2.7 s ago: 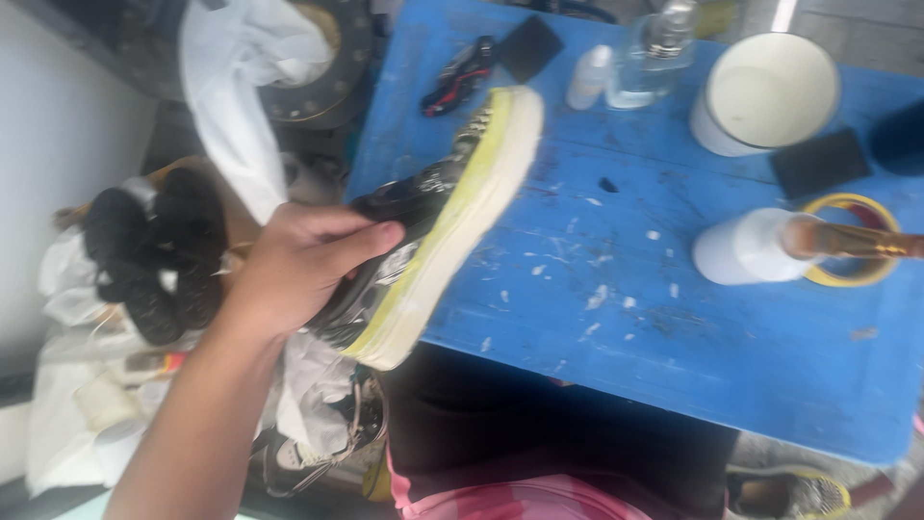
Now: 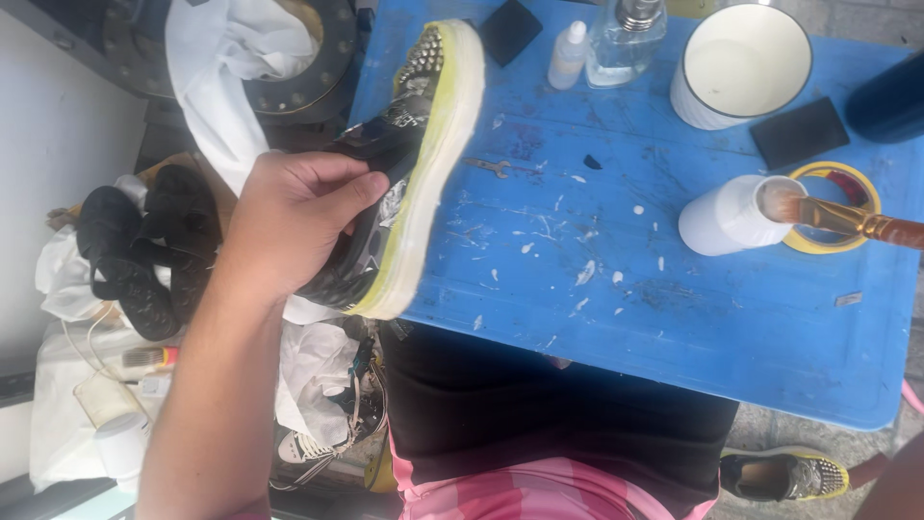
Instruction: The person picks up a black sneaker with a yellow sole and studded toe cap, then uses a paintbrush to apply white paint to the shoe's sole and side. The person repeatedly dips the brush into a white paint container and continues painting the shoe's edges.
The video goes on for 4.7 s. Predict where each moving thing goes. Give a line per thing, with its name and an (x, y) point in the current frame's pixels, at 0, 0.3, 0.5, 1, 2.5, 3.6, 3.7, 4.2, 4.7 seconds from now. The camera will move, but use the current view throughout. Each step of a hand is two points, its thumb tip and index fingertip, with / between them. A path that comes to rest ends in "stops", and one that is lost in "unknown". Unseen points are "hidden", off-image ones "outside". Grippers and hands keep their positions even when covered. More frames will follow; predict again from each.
black studded sneaker with yellow sole: (401, 173) (355, 188) (359, 172) (360, 199) outside (830, 351) (840, 368) stops
black studded sneaker with yellow sole: (780, 475) (780, 475) (780, 475) (780, 475) (780, 475) (780, 475) (780, 475) (800, 469) (766, 422)
left hand: (379, 182)/(381, 181) (357, 202)/(350, 196) (389, 217)/(382, 225) (342, 219)/(318, 187) outside (538, 409)/(545, 394) unknown

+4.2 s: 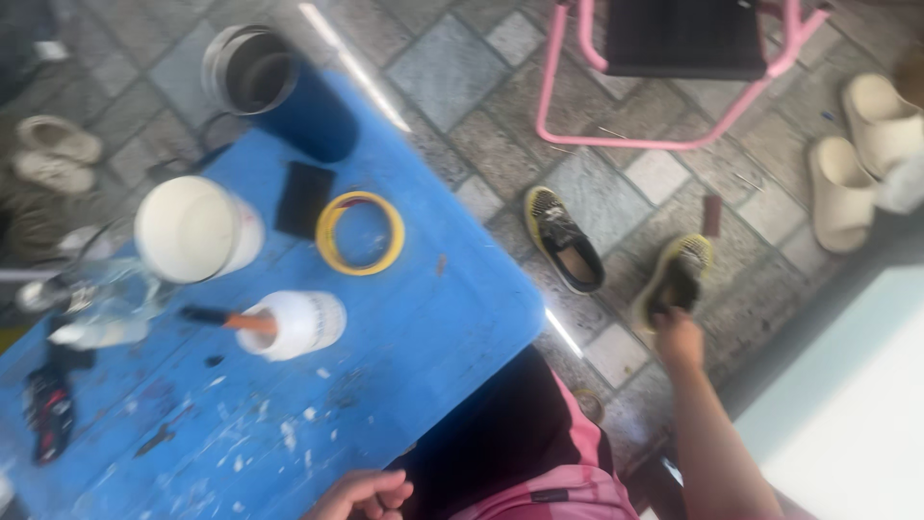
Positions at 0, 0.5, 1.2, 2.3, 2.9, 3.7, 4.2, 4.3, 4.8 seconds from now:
black studded sneaker with yellow sole: (674, 283) (570, 321) (267, 431) (138, 503) (138, 503) (139, 490) (124, 512) (132, 519) (149, 509)
paintbrush with orange handle: (231, 319) (231, 319) (231, 319) (231, 319) (235, 309) (236, 320) (331, 252) (341, 247) (396, 228)
left hand: (398, 503)/(402, 471) (325, 511)/(318, 479) outside outside outside (190, 507)/outside outside outside outside
right hand: (653, 301)/(666, 296) (682, 207)/(693, 195) (370, 515)/(352, 468) outside (284, 292)/(266, 245) (276, 304)/(278, 290) (398, 200)/(396, 212) (420, 186)/(414, 204) (482, 182)/(462, 201)

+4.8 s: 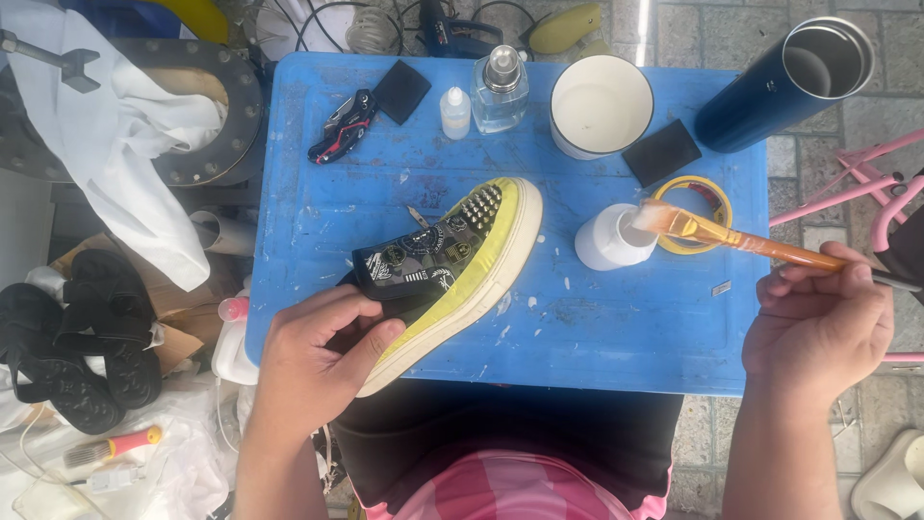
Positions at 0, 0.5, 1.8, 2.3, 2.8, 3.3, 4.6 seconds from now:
paintbrush with orange handle: (772, 248) (742, 266) (560, 308) (547, 369) (671, 339) (758, 278) (620, 343)
left hand: (395, 326)/(377, 317) (399, 318)/(379, 310) (400, 307)/(382, 297) (399, 306)/(382, 298) (398, 304)/(378, 295) stops
right hand: (860, 274)/(820, 270) (843, 305)/(803, 291) (613, 353)/(623, 326) (594, 420)/(595, 382) (754, 401)/(743, 363) (820, 323)/(809, 304) (681, 384)/(696, 356)

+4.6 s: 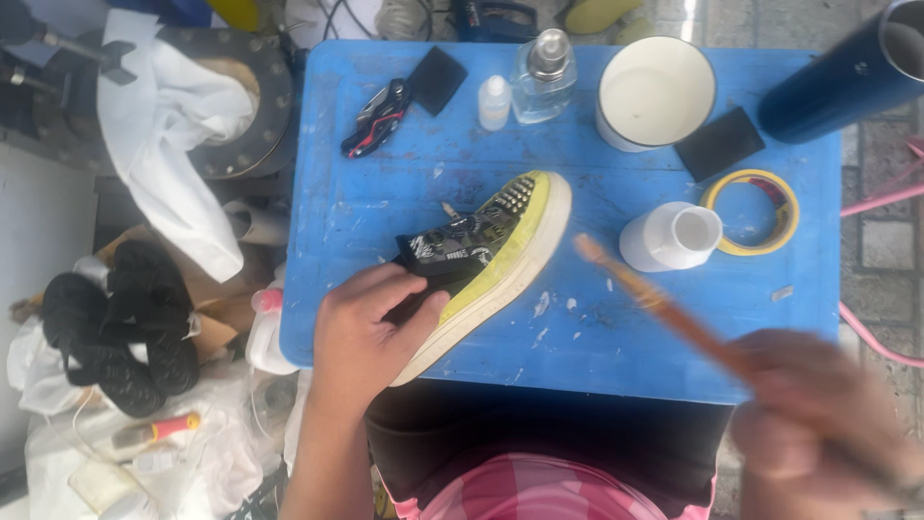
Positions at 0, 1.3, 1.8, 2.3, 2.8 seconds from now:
black studded sneaker with yellow sole: (469, 269) (479, 253) (479, 261) (462, 246) (471, 264)
paintbrush with orange handle: (715, 347) (745, 201) (840, 206) (846, 231) (685, 283)
left hand: (441, 295)/(420, 281) (454, 286)/(432, 273) (453, 289)/(431, 277) (441, 281)/(426, 281) (450, 303)/(442, 288)
right hand: (768, 387)/(783, 356) (736, 199)/(740, 191) outside/(889, 208) outside/(914, 263) (764, 322)/(746, 291)

